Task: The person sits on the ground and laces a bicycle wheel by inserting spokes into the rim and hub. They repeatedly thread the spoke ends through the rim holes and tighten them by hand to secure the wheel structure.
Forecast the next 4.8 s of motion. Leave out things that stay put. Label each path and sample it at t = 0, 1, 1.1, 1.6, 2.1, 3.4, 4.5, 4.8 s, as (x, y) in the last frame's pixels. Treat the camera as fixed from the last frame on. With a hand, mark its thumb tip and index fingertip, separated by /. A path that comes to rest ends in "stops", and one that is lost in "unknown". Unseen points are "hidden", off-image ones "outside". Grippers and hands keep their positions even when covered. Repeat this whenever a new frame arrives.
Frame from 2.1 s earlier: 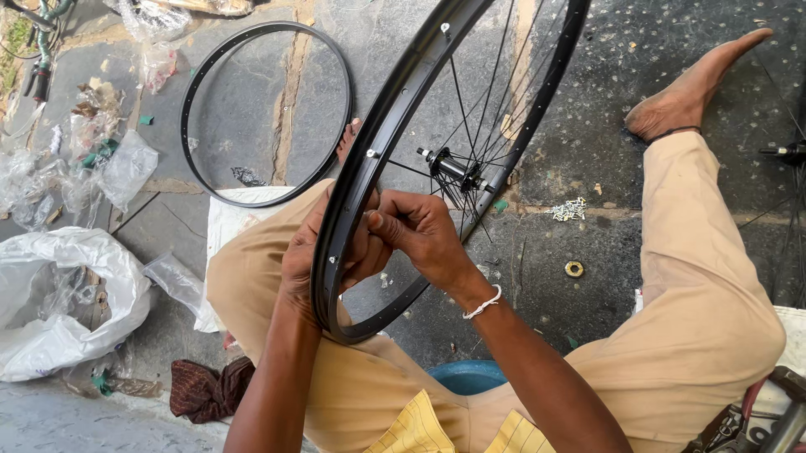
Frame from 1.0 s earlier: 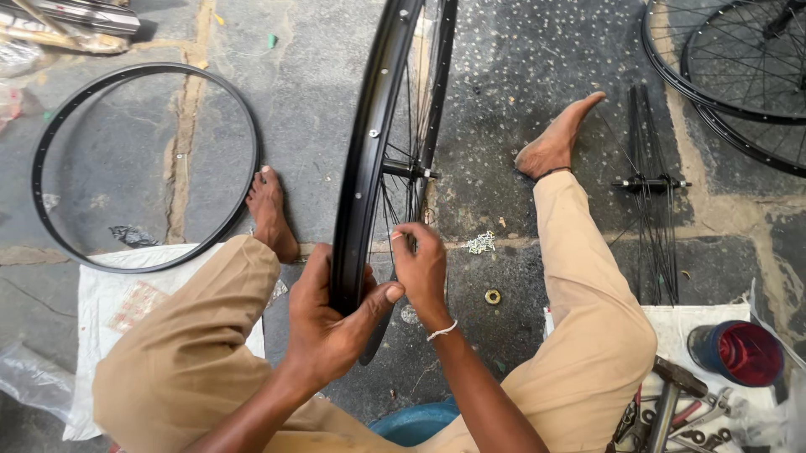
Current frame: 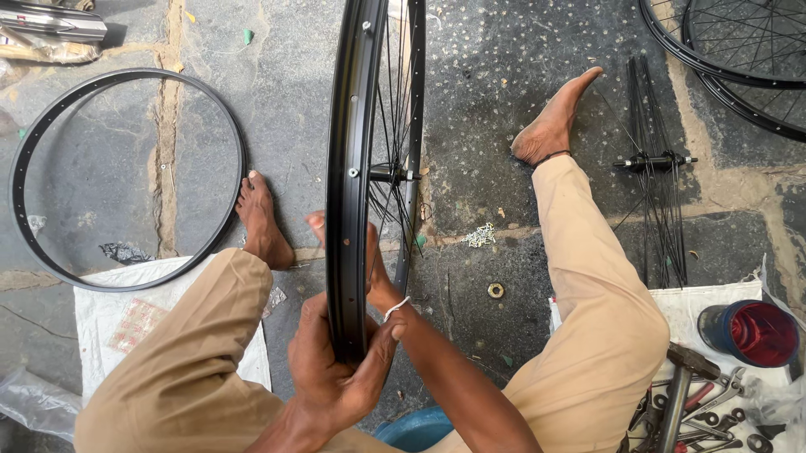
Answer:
black bicycle wheel with hub and loose spokes: (380, 174) (371, 188) (374, 185) (375, 182) (374, 188) (365, 193) (379, 194) (383, 193)
left hand: (396, 323)/(358, 289) (384, 322)/(343, 271) (378, 320)/(337, 271) (370, 321)/(328, 268) (387, 319)/(344, 266) (375, 316)/(336, 268) (378, 330)/(344, 275) (380, 332)/(345, 275)
right hand: (320, 222)/(317, 220) (362, 225)/(374, 216) (353, 234)/(362, 232) (351, 239)/(374, 211) (400, 221)/(406, 217) (390, 215)/(380, 197) (400, 210)/(395, 199) (409, 209)/(400, 203)

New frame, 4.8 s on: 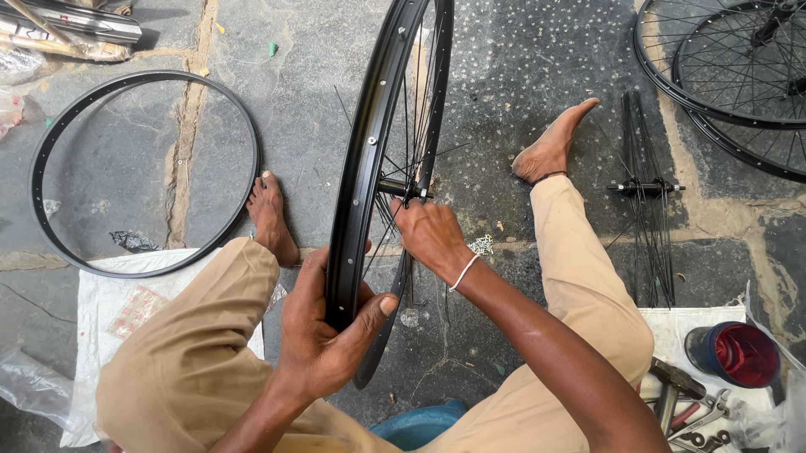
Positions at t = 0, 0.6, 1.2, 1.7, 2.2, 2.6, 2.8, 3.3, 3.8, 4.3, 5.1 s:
black bicycle wheel with hub and loose spokes: (393, 186) (387, 185) (355, 187) (367, 195) (349, 196) (325, 219) (327, 214) (345, 208) (411, 191) (420, 184) (423, 187)
left hand: (390, 301)/(361, 248) (379, 289)/(347, 227) (354, 281)/(318, 261) (389, 311)/(358, 281) (418, 313)/(397, 278) (413, 314)/(393, 268) (423, 311)/(393, 293) (379, 268)/(391, 270) (316, 269)/(320, 224) (302, 280)/(311, 232) (296, 280)/(297, 246)
right hand: (412, 209)/(403, 203) (408, 205)/(405, 187) (475, 227)/(481, 223) (494, 245)/(498, 242) (507, 187)/(490, 177) (384, 283)/(365, 226) (384, 282)/(368, 220) (434, 216)/(438, 201) (334, 266)/(303, 258) (332, 254)/(329, 279) (328, 268)/(311, 289)

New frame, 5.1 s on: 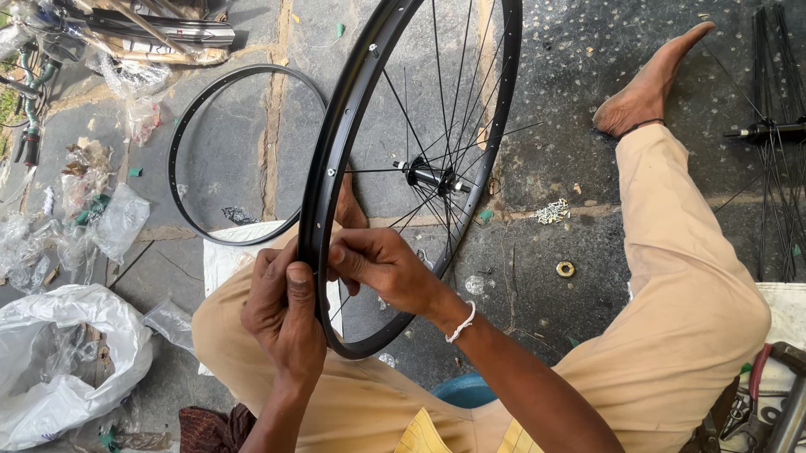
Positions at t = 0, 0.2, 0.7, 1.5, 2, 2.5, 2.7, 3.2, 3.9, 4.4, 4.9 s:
black bicycle wheel with hub and loose spokes: (423, 174) (424, 170) (423, 173) (413, 173) (384, 146) (365, 157) (364, 160) (359, 171) (331, 190) (379, 189) (397, 195)
left hand: (300, 267)/(305, 237) (304, 270)/(306, 241) (303, 273)/(303, 244) (256, 253)/(291, 215) (393, 241)/(361, 216) (386, 248)/(345, 230) (396, 272)/(361, 257) (418, 280)/(395, 265) (391, 266)/(380, 243) (312, 279)/(339, 272) (283, 276)/(310, 248)
right hand: (332, 257)/(322, 274) (332, 259)/(310, 261) (328, 296)/(323, 265) (356, 239)/(317, 242) (434, 143)/(427, 119) (565, 226)/(569, 225) (558, 217)/(564, 216) (486, 188)/(474, 179) (376, 261)/(359, 228) (352, 240)/(360, 242) (353, 252)/(362, 257)

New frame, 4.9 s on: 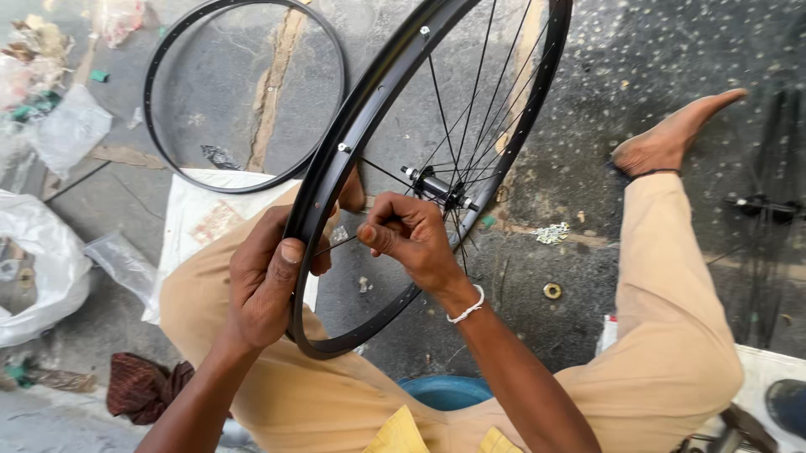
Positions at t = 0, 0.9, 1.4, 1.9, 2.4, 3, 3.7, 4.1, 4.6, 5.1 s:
black bicycle wheel with hub and loose spokes: (431, 179) (441, 178) (449, 175) (454, 177) (450, 174) (457, 170) (456, 171) (454, 174) (460, 175) (432, 145)
left hand: (293, 246)/(324, 216) (276, 245)/(295, 251) (299, 244)/(305, 251) (288, 238)/(312, 246) (304, 242)/(327, 208) (317, 240)/(344, 174) (330, 231)/(352, 188) (325, 246)/(345, 179) (330, 245)/(339, 205) (391, 285)/(365, 214)
right hand: (368, 230)/(374, 235) (365, 231)/(374, 235) (372, 232)/(381, 236) (375, 231)/(384, 235) (377, 231)/(382, 234) (380, 229)/(382, 231) (382, 233)/(384, 235) (381, 232)/(384, 236) (387, 229)/(387, 233) (376, 245)/(395, 222)

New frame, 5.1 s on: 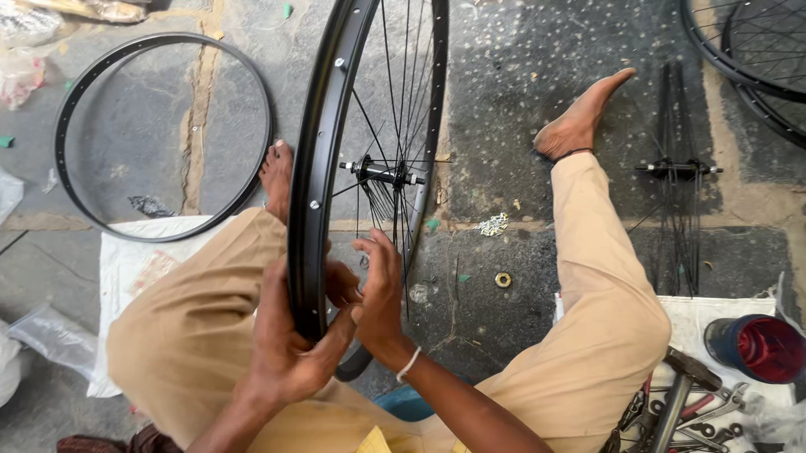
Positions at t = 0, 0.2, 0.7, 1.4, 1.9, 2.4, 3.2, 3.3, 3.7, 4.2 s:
black bicycle wheel with hub and loose spokes: (375, 171) (370, 165) (377, 169) (367, 173) (368, 176) (360, 167) (301, 183) (311, 183) (289, 189) (266, 210)
left hand: (357, 310)/(318, 247) (353, 277)/(323, 223) (349, 287)/(284, 237) (348, 300)/(315, 263) (368, 321)/(337, 265) (355, 299)/(326, 243) (323, 268)/(288, 256) (331, 271)/(297, 267) (333, 280)/(309, 263) (335, 284)/(326, 273)
right hand: (342, 275)/(357, 249) (330, 224)/(351, 199) (321, 231)/(328, 224) (381, 220)/(382, 213) (385, 207)/(393, 210) (382, 217)/(390, 211) (502, 234)/(506, 227) (493, 234)/(503, 229) (491, 216)/(495, 218) (338, 270)/(339, 254)

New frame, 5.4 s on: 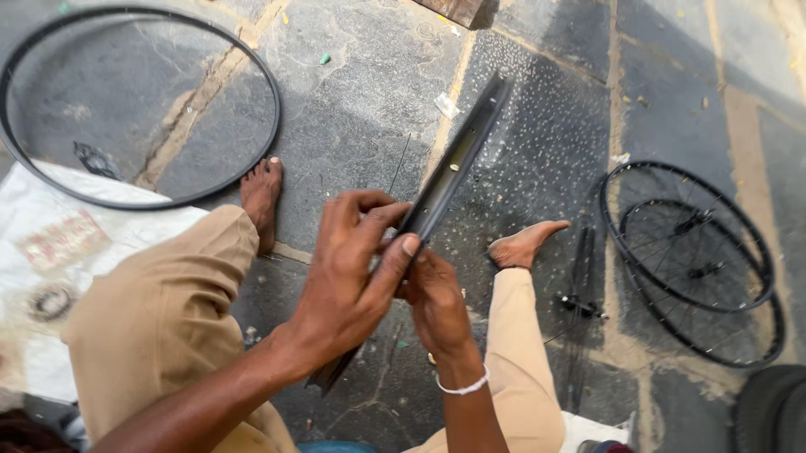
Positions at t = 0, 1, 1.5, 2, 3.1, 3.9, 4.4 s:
black bicycle wheel with hub and loose spokes: (422, 220) (473, 222) (466, 221) (450, 213) (431, 201) (379, 221) (373, 227)
left hand: (413, 241)/(407, 218) (392, 236)/(393, 198) (388, 234)/(390, 203) (359, 215)/(333, 184) (416, 290)/(399, 259) (437, 313)/(411, 303) (422, 305)/(407, 293)
right hand: (419, 250)/(394, 237) (390, 261)/(380, 235) (384, 261)/(371, 233) (425, 229)/(404, 216) (445, 305)/(450, 303) (494, 291)/(490, 282) (404, 303)/(400, 270)

